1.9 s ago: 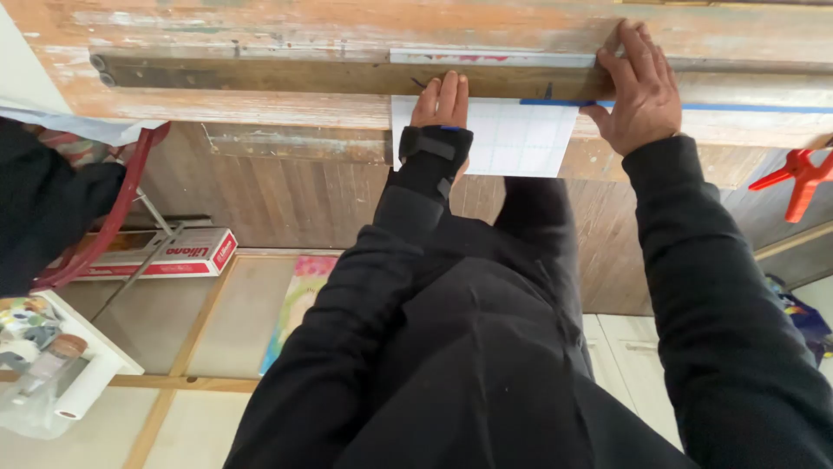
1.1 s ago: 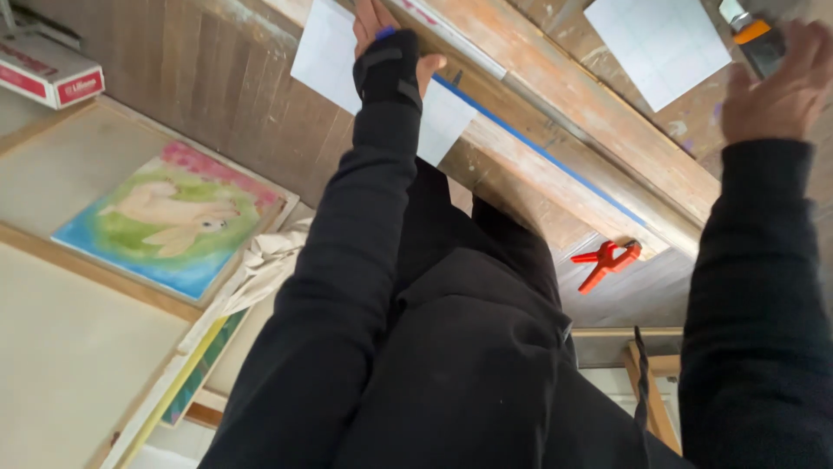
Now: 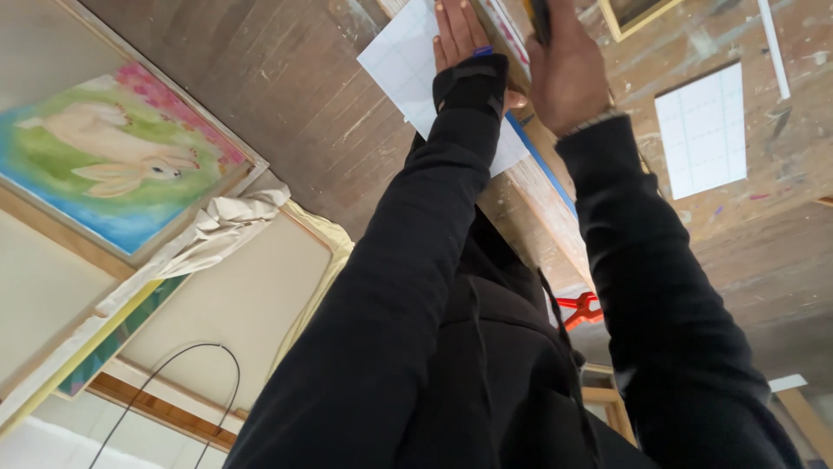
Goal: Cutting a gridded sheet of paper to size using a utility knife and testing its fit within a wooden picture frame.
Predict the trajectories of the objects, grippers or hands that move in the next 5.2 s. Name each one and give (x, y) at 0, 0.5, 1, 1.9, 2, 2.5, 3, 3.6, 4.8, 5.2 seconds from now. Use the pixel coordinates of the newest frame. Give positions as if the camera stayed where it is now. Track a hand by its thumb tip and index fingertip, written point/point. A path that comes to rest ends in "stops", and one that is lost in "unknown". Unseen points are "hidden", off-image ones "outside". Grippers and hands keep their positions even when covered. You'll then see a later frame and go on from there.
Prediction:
orange and black utility knife: (538, 18) (489, 13) (492, 23) (496, 40) (499, 43) (521, 69) (529, 83) (560, 125) (625, 174) (551, 57)
left hand: (527, 97)/outside (504, 38)/outside (520, 95)/outside (511, 93)/(463, 6) (511, 93)/(465, 10) (512, 89)/(483, 46) (511, 88)/(482, 45) (517, 97)/(489, 64) (530, 89)/(498, 52) (524, 83)/(496, 37)
right hand: (535, 46)/outside (498, 34)/(493, 2) (492, 30)/(488, 6) (506, 68)/(500, 30) (504, 76)/(504, 38) (522, 95)/(518, 58) (534, 105)/(523, 70) (566, 143)/(553, 115) (622, 190)/(631, 154) (561, 82)/(559, 46)

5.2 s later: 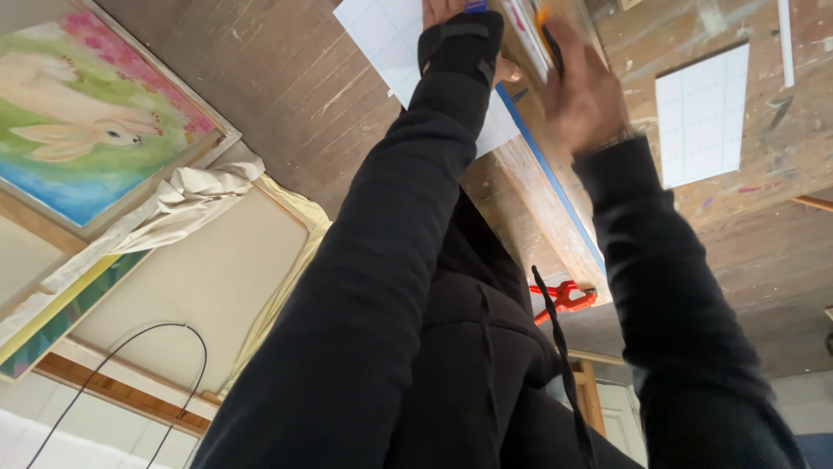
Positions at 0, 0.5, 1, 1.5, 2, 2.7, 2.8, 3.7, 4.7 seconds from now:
left hand: (517, 65)/(489, 14) (514, 67)/outside (516, 71)/outside (519, 72)/outside (521, 71)/outside (520, 73)/outside (520, 72)/outside (520, 72)/(491, 13) (508, 62)/(480, 27)
right hand: (557, 67)/(558, 27) outside/(509, 0) outside (497, 19)/(502, 14) (503, 29)/(510, 26) (492, 14)/(502, 10) (492, 20)/(503, 14) (524, 16)/(520, 0) (553, 89)/(545, 42)

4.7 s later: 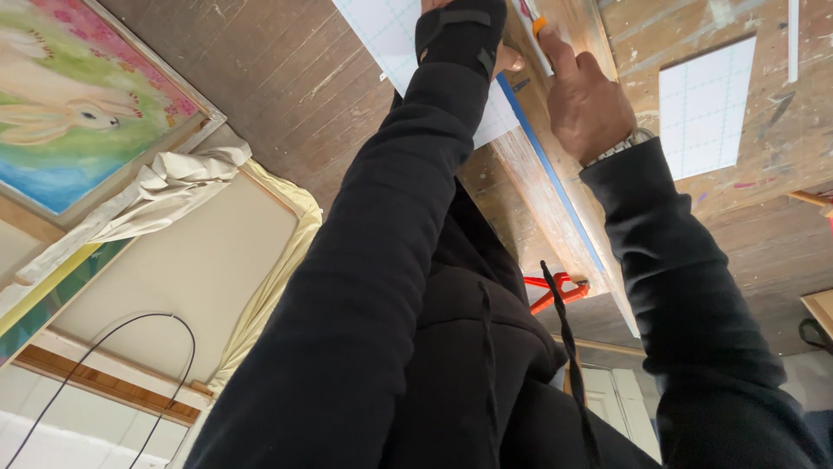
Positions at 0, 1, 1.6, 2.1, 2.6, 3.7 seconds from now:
orange and black utility knife: (544, 36) (570, 81) (580, 102) (593, 118) (602, 111) hidden
left hand: (510, 49)/(483, 12) (518, 25)/(484, 1) (517, 22)/outside (513, 22)/outside (520, 27)/outside (521, 43)/outside
right hand: (557, 79)/(551, 30) (577, 125)/(578, 69) (584, 143)/(587, 86) (597, 160)/(600, 104) (608, 133)/(609, 87) outside

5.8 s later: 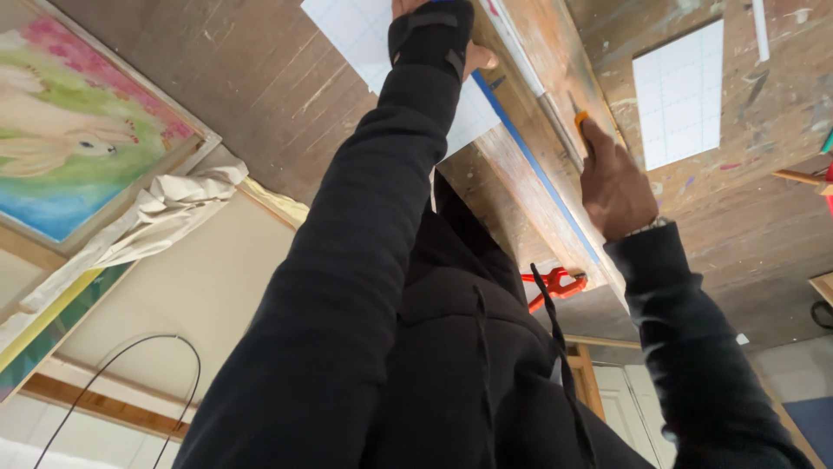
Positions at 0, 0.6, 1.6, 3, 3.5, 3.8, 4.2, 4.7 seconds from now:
orange and black utility knife: (586, 133) outside hidden (555, 118) (588, 150) (552, 98) (552, 97) (506, 7)
left hand: (494, 49)/(459, 27) (496, 62)/outside (492, 65)/outside (493, 50)/(460, 2) unknown
right hand: (583, 162)/(587, 117) outside (484, 27)/outside (553, 166)/(561, 114) (588, 175)/(595, 134) (554, 124)/(557, 78) (556, 125)/(556, 80) (508, 31)/outside

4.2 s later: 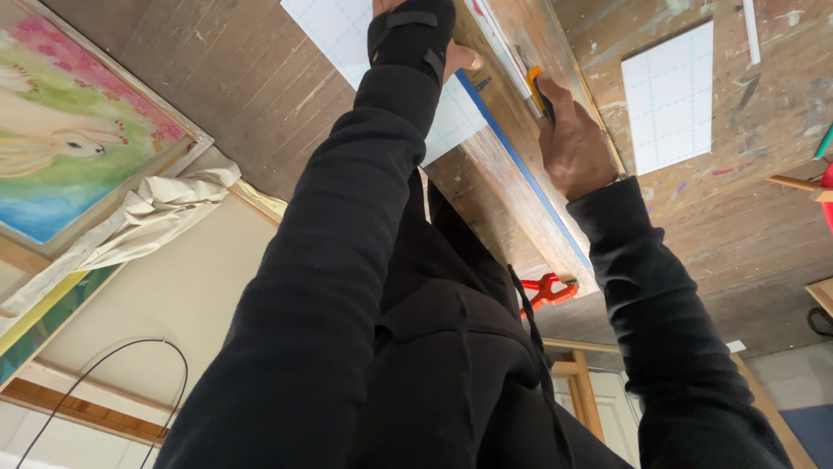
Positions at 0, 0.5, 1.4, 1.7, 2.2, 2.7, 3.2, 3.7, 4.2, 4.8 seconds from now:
orange and black utility knife: (541, 96) (495, 5) hidden hidden hidden hidden hidden outside (523, 80) (559, 114)
left hand: (478, 50)/(442, 10) (480, 52)/(444, 1) (482, 60)/outside (480, 60)/outside (484, 65)/outside (481, 57)/outside (484, 60)/outside (477, 51)/outside (474, 48)/(438, 15) (471, 47)/(439, 20)
right hand: (546, 125)/(545, 80) (497, 30)/outside (455, 6)/outside (465, 10)/outside (464, 9)/outside (471, 1)/outside (465, 5)/outside (487, 29)/outside (542, 108)/(532, 68) (563, 137)/(564, 98)

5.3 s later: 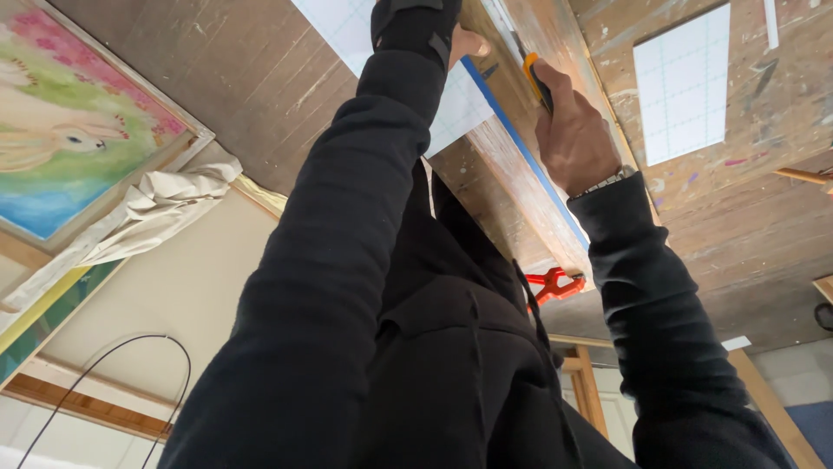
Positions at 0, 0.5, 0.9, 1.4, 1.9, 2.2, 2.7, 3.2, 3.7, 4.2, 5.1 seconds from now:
orange and black utility knife: (538, 82) (547, 78) (526, 58) hidden hidden hidden (543, 93) (604, 118) (614, 148) (623, 175) (623, 175)
white gridded sheet: (362, 34) (362, 34) (362, 34) (362, 34) (362, 34) (362, 34) (362, 34) (362, 34) (362, 34) (362, 34) (436, 123)
long metal ruler with blue tape: (491, 65) (491, 65) (491, 65) (491, 65) (491, 65) (491, 65) (491, 65) (491, 65) (491, 65) (491, 65) (527, 125)
left hand: (481, 39)/(453, 14) (483, 36)/(453, 17) (483, 39)/(456, 19) (482, 44)/(448, 16) (476, 56)/(442, 26) (484, 46)/(451, 11) (482, 43)/(450, 16) (478, 35)/(449, 9) (497, 67)/outside (497, 81)/outside (350, 76)/(347, 69)
right hand: (543, 114)/(543, 64) (549, 107)/(552, 58) (530, 88)/(532, 34) unknown

